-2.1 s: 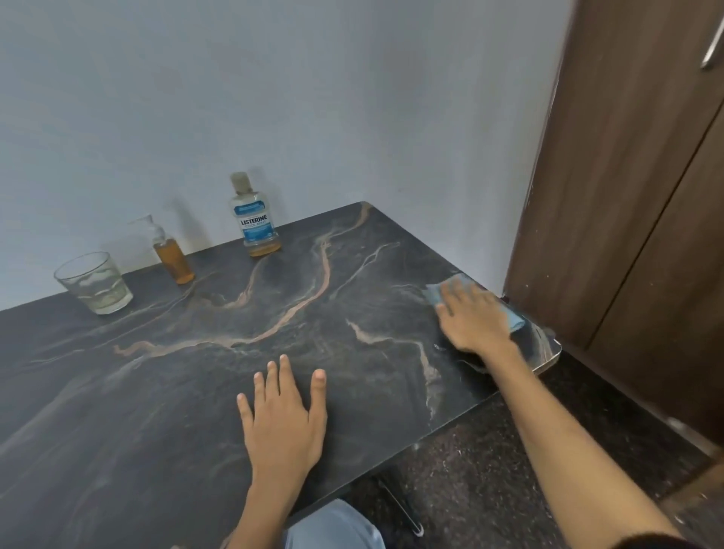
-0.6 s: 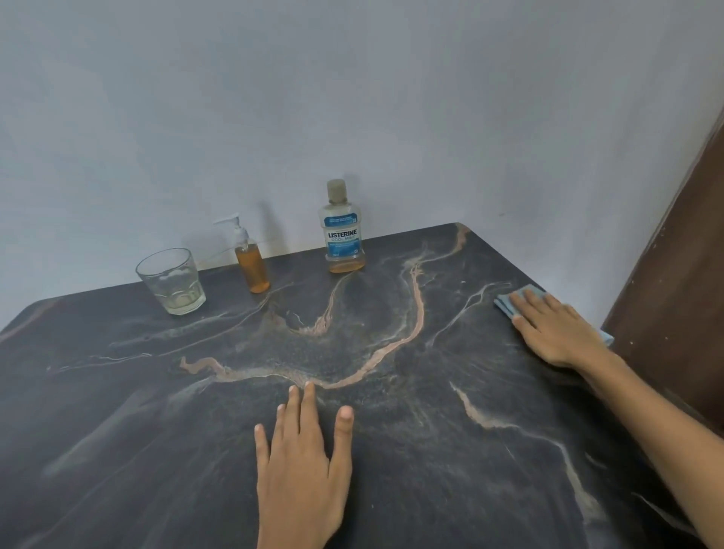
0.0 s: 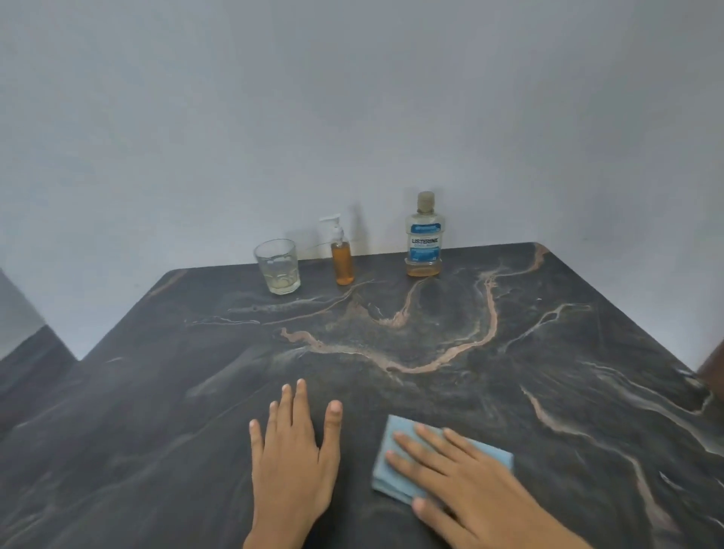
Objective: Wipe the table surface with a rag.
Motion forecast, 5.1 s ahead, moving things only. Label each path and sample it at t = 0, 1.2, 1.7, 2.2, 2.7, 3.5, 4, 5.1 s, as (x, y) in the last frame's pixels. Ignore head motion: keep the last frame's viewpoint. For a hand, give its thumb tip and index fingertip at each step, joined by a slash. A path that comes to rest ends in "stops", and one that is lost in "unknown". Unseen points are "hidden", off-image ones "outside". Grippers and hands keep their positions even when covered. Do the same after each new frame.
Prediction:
folded light blue rag: (436, 462) (272, 354) (233, 385) (100, 402) (143, 338) (178, 338) (245, 327) (440, 305)
left hand: (330, 406)/(295, 371) (81, 456)/(60, 431) (84, 439)/(62, 417) (7, 440)/(19, 407) (70, 380)/(54, 373) (138, 351)/(120, 338) (183, 346)/(172, 342) (356, 347)/(344, 344)
right hand: (412, 492)/(389, 472) (242, 358)/(246, 334) (222, 403)/(210, 372) (66, 435)/(41, 422) (111, 348)/(104, 334) (153, 351)/(140, 341) (223, 330)/(214, 318) (416, 306)/(415, 287)

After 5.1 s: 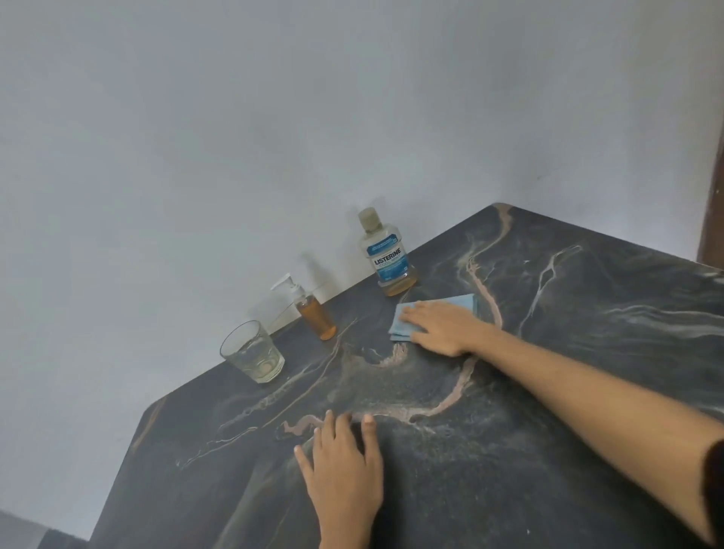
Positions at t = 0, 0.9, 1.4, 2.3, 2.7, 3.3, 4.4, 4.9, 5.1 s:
folded light blue rag: (432, 316) (489, 323) (584, 247) (486, 227) (491, 262) (425, 331) (463, 365) (390, 344) (362, 323)
Listerine mouthwash bottle: (386, 256) (386, 256) (386, 256) (386, 256) (381, 255) (364, 251) (391, 257) stops
small amber pump bottle: (313, 314) (313, 314) (313, 314) (313, 314) (313, 314) (313, 314) (313, 314) (309, 309) (292, 292)
left hand: (365, 413)/(353, 412) (436, 346)/(428, 349) (444, 319)/(442, 325) (403, 285)/(373, 277) (391, 267)/(376, 263) (375, 264)/(362, 255) (367, 299)/(348, 302) (325, 307)/(310, 306) (305, 287)/(292, 287)
right hand: (408, 329)/(399, 309) (476, 338)/(450, 318) (561, 252)/(553, 231) (464, 234)/(459, 226) (495, 268)/(475, 254) (422, 346)/(394, 337) (454, 382)/(426, 363) (377, 360)/(356, 345) (345, 337)/(336, 322)

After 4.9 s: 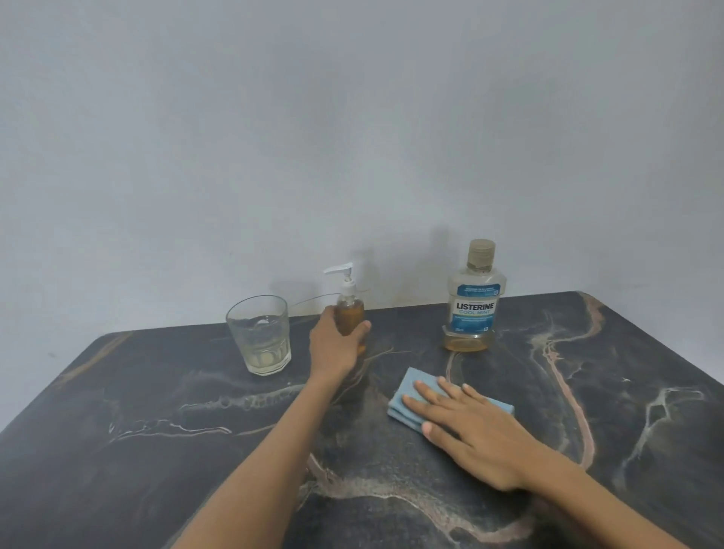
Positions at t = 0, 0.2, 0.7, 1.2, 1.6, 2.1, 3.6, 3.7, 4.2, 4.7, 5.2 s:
folded light blue rag: (443, 408) (402, 359) (392, 428) (400, 473) (348, 400) (289, 365) hidden hidden hidden hidden (165, 356)
small amber pump bottle: (350, 314) (341, 286) (350, 304) (371, 319) stops
clear drinking glass: (261, 335) (261, 335) (261, 335) (261, 335) (261, 335) (185, 322) (290, 327) stops
left hand: (369, 320)/(350, 311) (359, 288)/(341, 280) (367, 309)/(347, 294) (389, 326)/(367, 308) (293, 329)/(197, 313) (211, 320)/(158, 297) unknown
right hand: (420, 420)/(397, 387) (377, 366)/(369, 342) (381, 452)/(351, 424) (388, 514)/(349, 476) (324, 417)/(305, 388) (264, 374)/(260, 351) unknown

